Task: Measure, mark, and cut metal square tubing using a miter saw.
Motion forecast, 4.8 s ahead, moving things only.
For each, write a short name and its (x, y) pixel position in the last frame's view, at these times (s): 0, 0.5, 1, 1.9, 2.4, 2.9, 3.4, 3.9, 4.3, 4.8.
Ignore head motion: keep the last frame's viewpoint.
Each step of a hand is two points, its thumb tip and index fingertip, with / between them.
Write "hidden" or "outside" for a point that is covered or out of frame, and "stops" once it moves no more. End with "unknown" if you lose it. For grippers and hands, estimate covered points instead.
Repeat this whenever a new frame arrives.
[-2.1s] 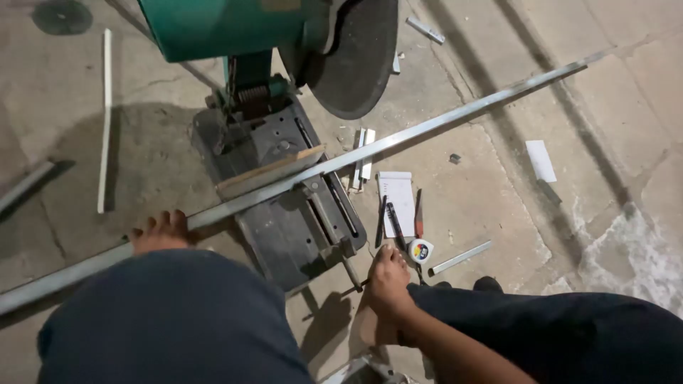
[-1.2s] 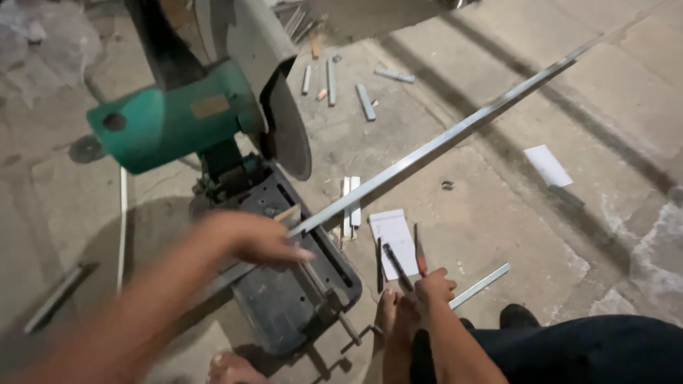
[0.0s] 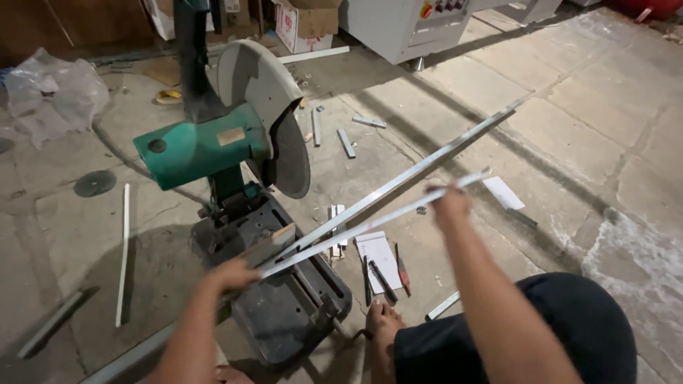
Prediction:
blue and white tape measure: (248, 277) (283, 272) (246, 271) (299, 285) (301, 282) (300, 270) (328, 243) (341, 238) (331, 239) (273, 271)
left hand: (258, 282)/(251, 280) (290, 275)/(277, 282) (257, 270)/(249, 276) unknown
right hand: (454, 181)/(444, 184) (357, 222)/(362, 218) (471, 115)/(466, 120) (403, 194)/(400, 194) (417, 181)/(414, 185) (414, 182)/(413, 183) (413, 183)/(415, 179) (414, 183)/(418, 178) (411, 188)/(416, 182) (387, 199)/(384, 201)

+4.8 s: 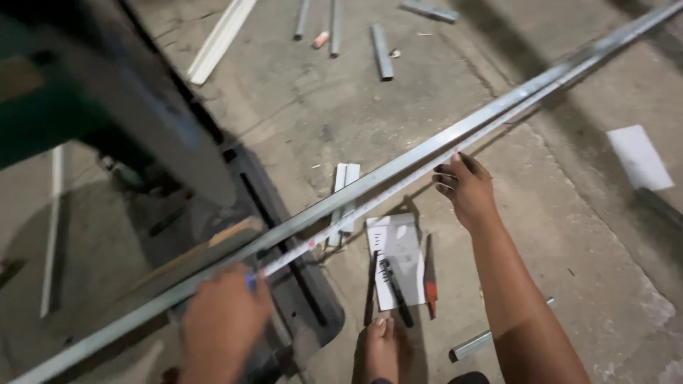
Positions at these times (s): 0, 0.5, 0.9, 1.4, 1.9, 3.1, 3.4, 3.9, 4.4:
blue and white tape measure: (248, 282) (98, 330) (88, 333) (88, 324) (85, 330) (89, 331) (89, 332) (83, 332) (92, 329)
black marker pen: (396, 291) (396, 291) (382, 283) (415, 300) (416, 287) (434, 253) (206, 290) (215, 270) (218, 265)
left hand: (262, 276)/(245, 289) (122, 334)/(110, 329) (105, 335)/(96, 328) (98, 342)/(80, 341) (92, 348)/(72, 340) (102, 341)/(76, 317) (102, 343)/(75, 318) (103, 330)/(74, 318) (106, 330)/(75, 308)
right hand: (454, 157)/(449, 156) (381, 253)/(389, 247) (376, 292)/(394, 286) (411, 275)/(404, 275) (414, 279)/(403, 285) (394, 277)/(396, 261) (179, 329)/(192, 315) (194, 278)/(195, 267) (200, 273)/(203, 265)

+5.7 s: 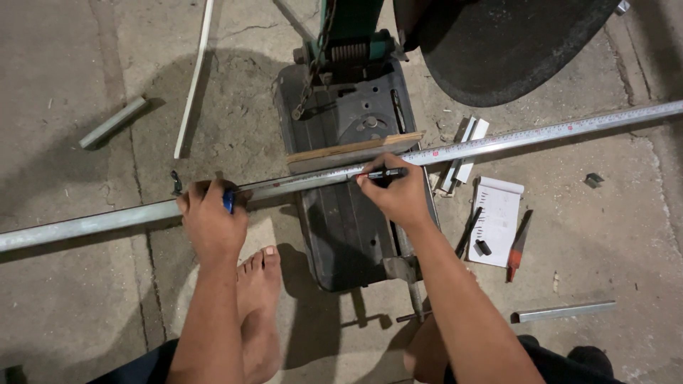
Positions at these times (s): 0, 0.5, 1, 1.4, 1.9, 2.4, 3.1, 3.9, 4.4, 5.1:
blue and white tape measure: (225, 198) (227, 190) (271, 203) (283, 201) (275, 200) (257, 217) (260, 224) (263, 231) stops
black marker pen: (382, 174) (387, 165) (491, 304) (503, 336) (501, 321) (641, 240) (481, 240) (534, 269) (545, 273) (529, 260)
black marker cap: (482, 247) (482, 247) (482, 247) (482, 247) (482, 247) (482, 247) (468, 245) (465, 238) (492, 248) (483, 247)
left hand: (244, 196)/(225, 180) (235, 202)/(224, 181) (285, 220)/(269, 211) (298, 216)/(278, 207) (291, 217)/(275, 207) (273, 231)/(261, 226) (325, 226)/(302, 226) (488, 238)/(491, 231) (509, 239)/(513, 233) (512, 242)/(511, 239)
right hand: (361, 178)/(366, 175) (370, 178)/(374, 172) outside outside outside outside/(674, 351) (477, 255)/(488, 235) (553, 255)/(543, 235) (572, 259)/(540, 243) (560, 252)/(527, 244)

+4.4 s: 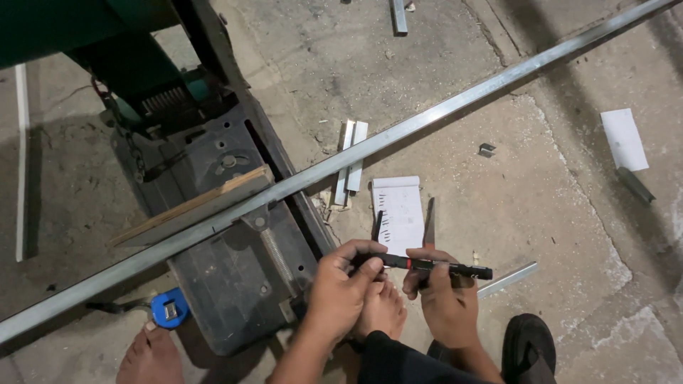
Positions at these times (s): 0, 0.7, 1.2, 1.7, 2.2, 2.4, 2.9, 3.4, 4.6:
long metal square tube: (248, 207) (248, 207) (231, 205) (229, 214) (241, 213) (238, 210) (232, 213) (243, 208) (255, 206)
black marker pen: (448, 268) (431, 259) (421, 297) stops
saw vise screw handle: (331, 357) (331, 357) (331, 357) (314, 360) (327, 359) (329, 353) hidden hidden hidden
left hand: (379, 262)/(383, 253) (378, 267)/(379, 262) (95, 295)/(54, 274) (99, 292)/(69, 284) (106, 291)/(79, 284) (103, 289)/(75, 282) (110, 283)/(84, 275) (144, 268)/(104, 257) (177, 256)/(133, 270)
right hand: (442, 264)/(416, 252) (433, 258)/(406, 256) (369, 264)/(376, 254) (298, 373)/(316, 366) (309, 353)/(330, 309) (352, 313)/(358, 296) (287, 194)/(273, 166) (322, 179)/(310, 158) (345, 168)/(336, 148)

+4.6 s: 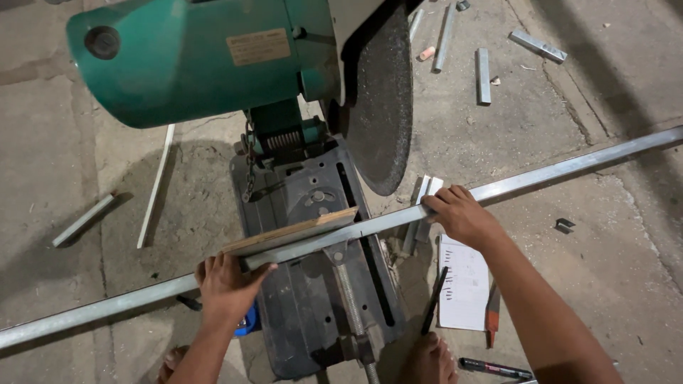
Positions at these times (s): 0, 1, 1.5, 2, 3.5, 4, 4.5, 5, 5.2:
left hand: (275, 267)/(238, 270) (277, 268)/(242, 272) (275, 269)/(239, 263) (275, 270)/(236, 266) (281, 256)/(238, 242) (279, 257)/(238, 245) (279, 258)/(241, 249) (280, 255)/(242, 243) (279, 252)/(241, 242)
right hand: (432, 218)/(426, 199) (432, 218)/(426, 199) (435, 218)/(424, 198) (389, 237)/(388, 217) (391, 358)/(360, 377) outside/(387, 360) (362, 380)/(377, 358) (351, 376)/(375, 358) (364, 376)/(383, 362)

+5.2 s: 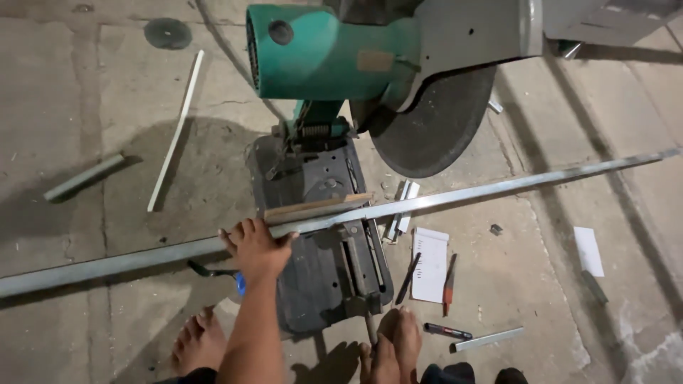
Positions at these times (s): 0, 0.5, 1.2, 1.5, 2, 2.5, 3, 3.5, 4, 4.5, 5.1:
long metal square tube: (344, 218) (343, 224) (340, 219) (348, 224) (329, 231) (331, 232) (337, 227) (339, 219) (342, 221) stops
green chop saw: (371, 62) (371, 62) (371, 137) (374, 170) (368, 196) (368, 194) (369, 182) (371, 173) stops
saw vise screw handle: (376, 350) (375, 357) (373, 383) (373, 383) (373, 383) (373, 383) (373, 383) (373, 383) (384, 352) (384, 355) (394, 370)
right hand: (368, 342)/(384, 330) (438, 296)/(439, 293) (495, 143)/(502, 132) (435, 238)/(464, 202) (419, 304)/(431, 250) (416, 303)/(428, 251) (510, 292)/(492, 280) (396, 353)/(401, 337) (368, 351)/(369, 346) (387, 357)/(392, 342) (427, 288)/(425, 290)

